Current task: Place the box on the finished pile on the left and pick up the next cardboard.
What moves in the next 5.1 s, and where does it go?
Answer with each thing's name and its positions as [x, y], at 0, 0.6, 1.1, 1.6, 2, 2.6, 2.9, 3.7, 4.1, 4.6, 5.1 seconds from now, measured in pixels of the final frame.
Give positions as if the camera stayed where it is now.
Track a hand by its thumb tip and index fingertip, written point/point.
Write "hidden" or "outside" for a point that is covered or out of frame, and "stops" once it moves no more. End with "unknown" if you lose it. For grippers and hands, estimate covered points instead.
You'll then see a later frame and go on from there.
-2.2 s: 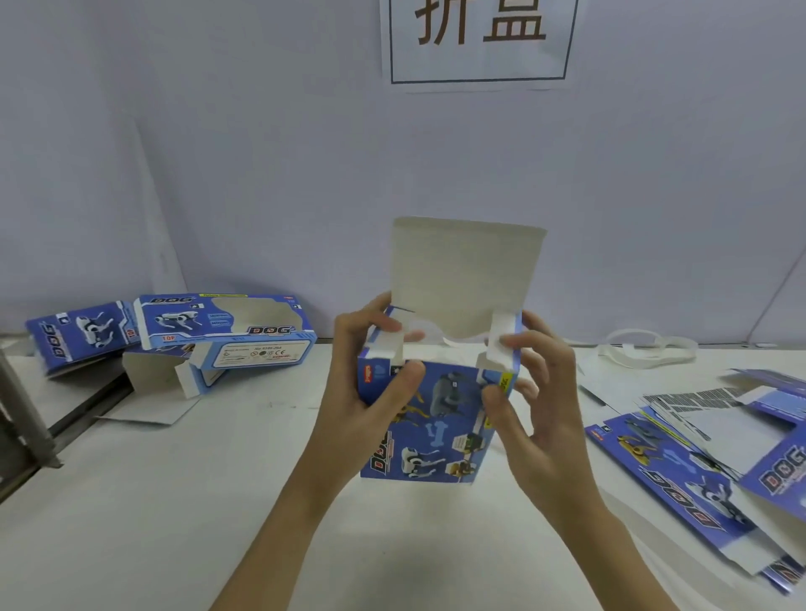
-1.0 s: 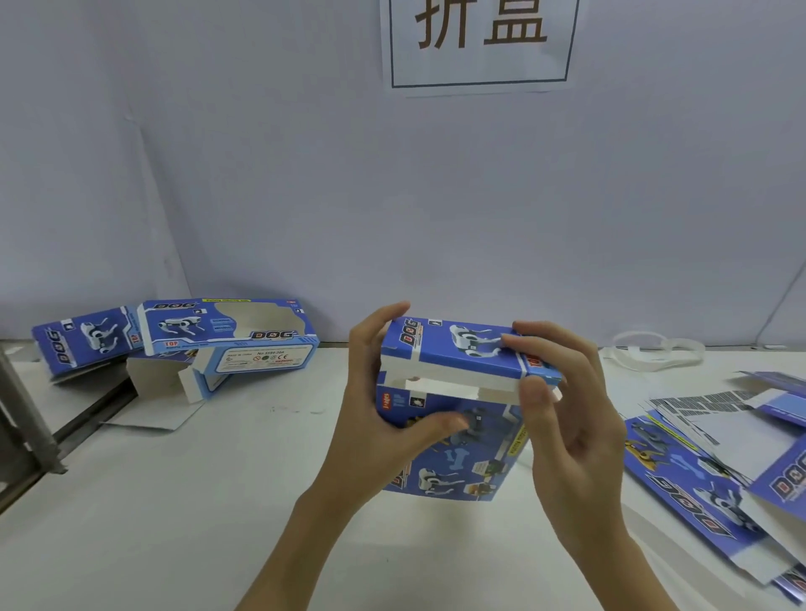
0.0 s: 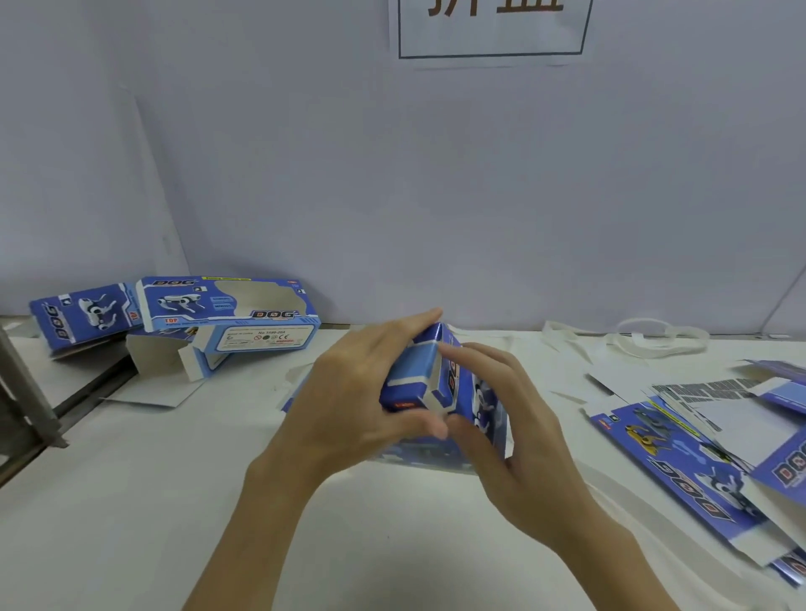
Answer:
blue DOG toy box: [422, 397] [405, 401] [407, 395] [417, 372] [422, 369] [458, 396] [447, 387] [451, 392] [463, 404] [478, 427] [469, 430]
left hand: [447, 408]/[435, 312] [405, 345]/[410, 327] [405, 334]/[417, 321] [350, 318]/[387, 308] [349, 318]/[391, 307] [409, 325]/[414, 297] [424, 356]/[390, 299] [441, 356]/[420, 342] [451, 360]/[404, 303] [459, 373]/[442, 352] [457, 369]/[396, 298]
right hand: [458, 399]/[453, 339] [443, 413]/[437, 373] [418, 418]/[434, 352] [441, 417]/[451, 346] [451, 406]/[445, 355] [497, 411]/[473, 355] [459, 388]/[490, 328] [475, 386]/[536, 325] [443, 407]/[516, 330] [529, 380]/[531, 359] [518, 367]/[555, 311]

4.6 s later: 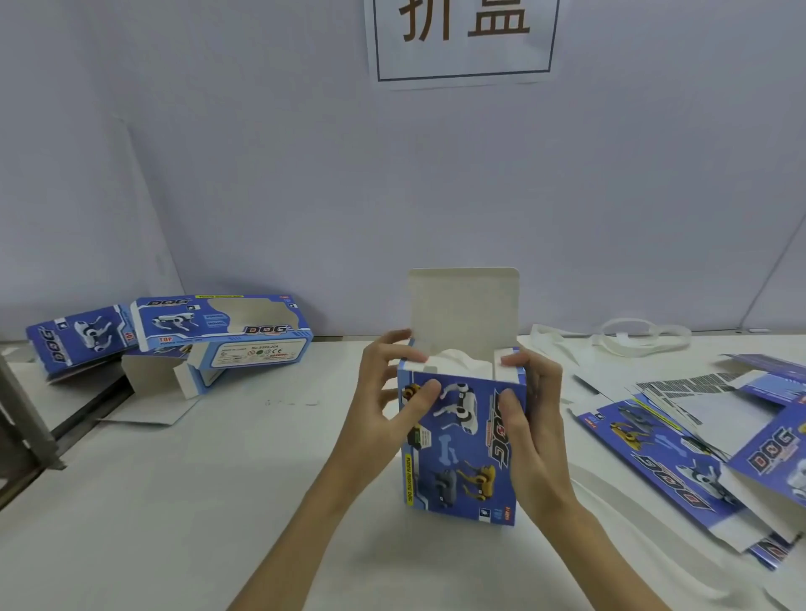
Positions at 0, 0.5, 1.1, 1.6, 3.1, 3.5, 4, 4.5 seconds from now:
blue DOG toy box: [461, 428] [452, 432] [452, 434] [451, 436] [441, 424] [438, 428] stops
left hand: [440, 377]/[425, 358] [437, 373]/[379, 309] [422, 384]/[405, 358] [421, 350]/[419, 339] [407, 364]/[405, 335] [398, 369]/[399, 353] [408, 358]/[407, 343] [406, 362]/[406, 342]
right hand: [506, 381]/[509, 361] [495, 370]/[529, 315] [500, 379]/[501, 367] [510, 370]/[506, 334] [506, 353]/[495, 310] [512, 362]/[477, 330] [495, 368]/[477, 354] [492, 366]/[477, 353]

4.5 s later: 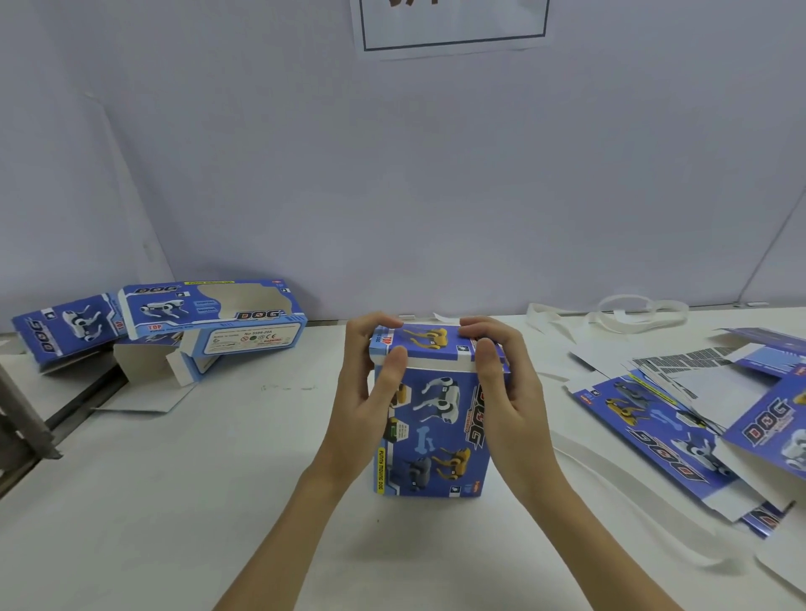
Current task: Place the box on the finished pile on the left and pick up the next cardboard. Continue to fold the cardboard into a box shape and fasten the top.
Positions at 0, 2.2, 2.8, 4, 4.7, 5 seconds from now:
blue DOG toy box: [436, 411] [438, 354] [378, 360] outside hidden hidden
blue DOG toy box cardboard: [773, 431] [773, 431] [773, 431] [773, 431] outside outside
left hand: [397, 343]/[397, 323] [366, 327]/[400, 356] [353, 343]/[364, 338] [304, 372]/[323, 376] [326, 378]/[341, 385] [331, 379]/[345, 385]
right hand: [486, 345]/[471, 332] [454, 352]/[467, 339] [418, 410]/[432, 344] [426, 351]/[424, 332] [724, 428]/[789, 381] [676, 407]/[688, 350]

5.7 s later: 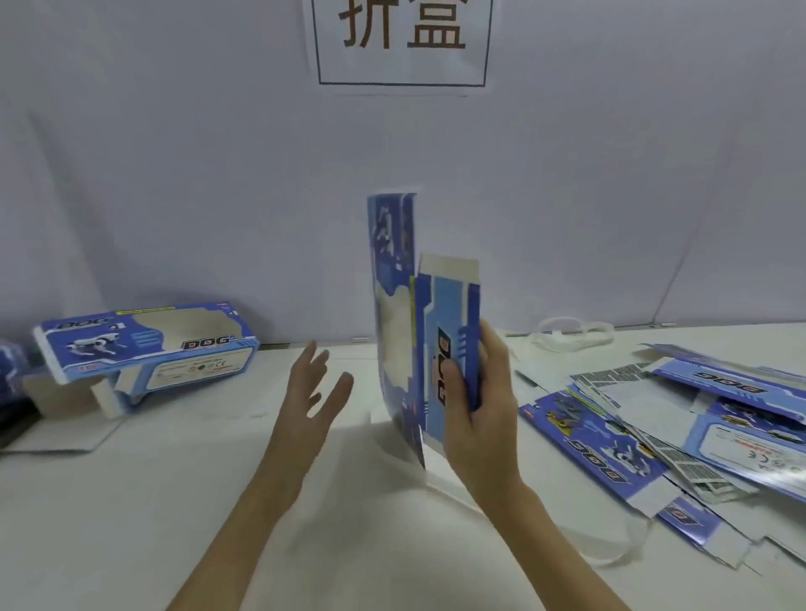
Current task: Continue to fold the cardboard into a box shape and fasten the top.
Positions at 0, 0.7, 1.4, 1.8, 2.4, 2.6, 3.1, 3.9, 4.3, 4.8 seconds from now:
blue DOG toy box cardboard: hidden [414, 370] [389, 370] [369, 407] [360, 453] [355, 462] [353, 461] [349, 459] [335, 409] [298, 366]
left hand: [349, 372]/[321, 337] [412, 411]/[402, 367] [339, 357]/[351, 356] [354, 378]/[317, 329] [356, 380]/[360, 366] [359, 382]/[365, 370] [351, 377]/[345, 356] [380, 393]/[360, 378] [357, 403]/[360, 373] [353, 414]/[329, 324]
right hand: [453, 359]/[472, 311] [445, 369]/[445, 337] [412, 384]/[409, 378] [405, 388]/[402, 366] [414, 383]/[413, 359] [414, 382]/[415, 374] [421, 379]/[426, 359] [431, 373]/[422, 387] [468, 358]/[461, 358] [410, 397]/[431, 338]

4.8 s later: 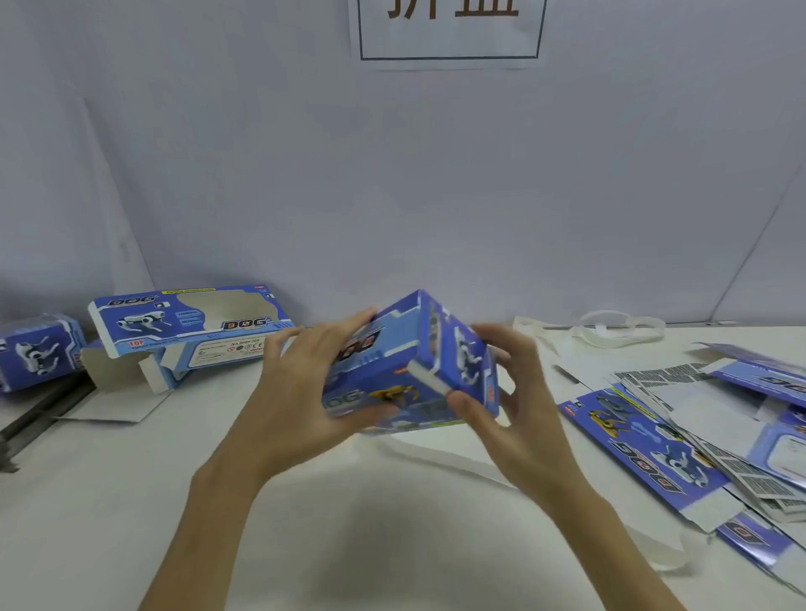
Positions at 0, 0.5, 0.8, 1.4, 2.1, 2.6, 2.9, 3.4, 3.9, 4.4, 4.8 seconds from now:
blue DOG toy box cardboard: [405, 363] [389, 349] [413, 341] [430, 368] [393, 366] [420, 370] [406, 368] [382, 370] [387, 391] stops
left hand: [393, 403]/[369, 310] [417, 378]/[351, 299] [457, 427]/[431, 332] [389, 368]/[371, 356] [416, 400]/[377, 318] [374, 375]/[383, 313] [382, 351]/[358, 286] [424, 412]/[398, 307] [432, 443]/[432, 334] stops
right hand: [452, 389]/[476, 329] [439, 379]/[469, 334] [429, 385]/[443, 351] [475, 378]/[470, 354] [460, 370]/[460, 336] [542, 336]/[536, 293] [520, 344]/[473, 339] [540, 338]/[494, 312] [467, 366]/[468, 324] [473, 364]/[464, 328] [472, 364]/[466, 330]

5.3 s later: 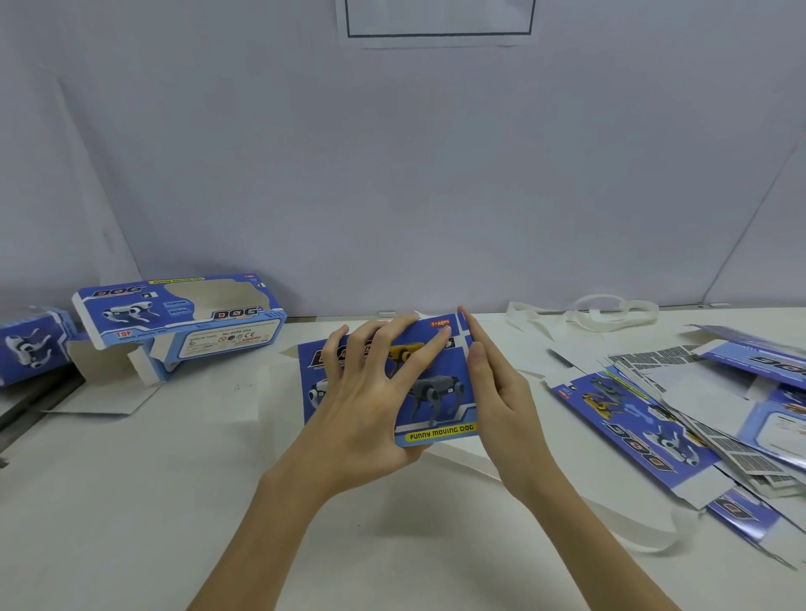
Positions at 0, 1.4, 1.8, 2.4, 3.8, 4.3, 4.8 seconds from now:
blue DOG toy box cardboard: [390, 382] [438, 325] [410, 335] [405, 335] [406, 390] [414, 384] [432, 398]
left hand: [437, 432]/[436, 327] [469, 425]/[430, 316] [403, 354]/[382, 312] [378, 328]/[381, 314] [393, 353]/[370, 312] [370, 342]/[374, 295] [406, 366]/[378, 327]
right hand: [471, 344]/[459, 310] [479, 346]/[494, 335] [456, 360]/[463, 302] [445, 364]/[437, 343] [433, 381]/[448, 344] [407, 394]/[460, 317] [461, 376]/[500, 302]

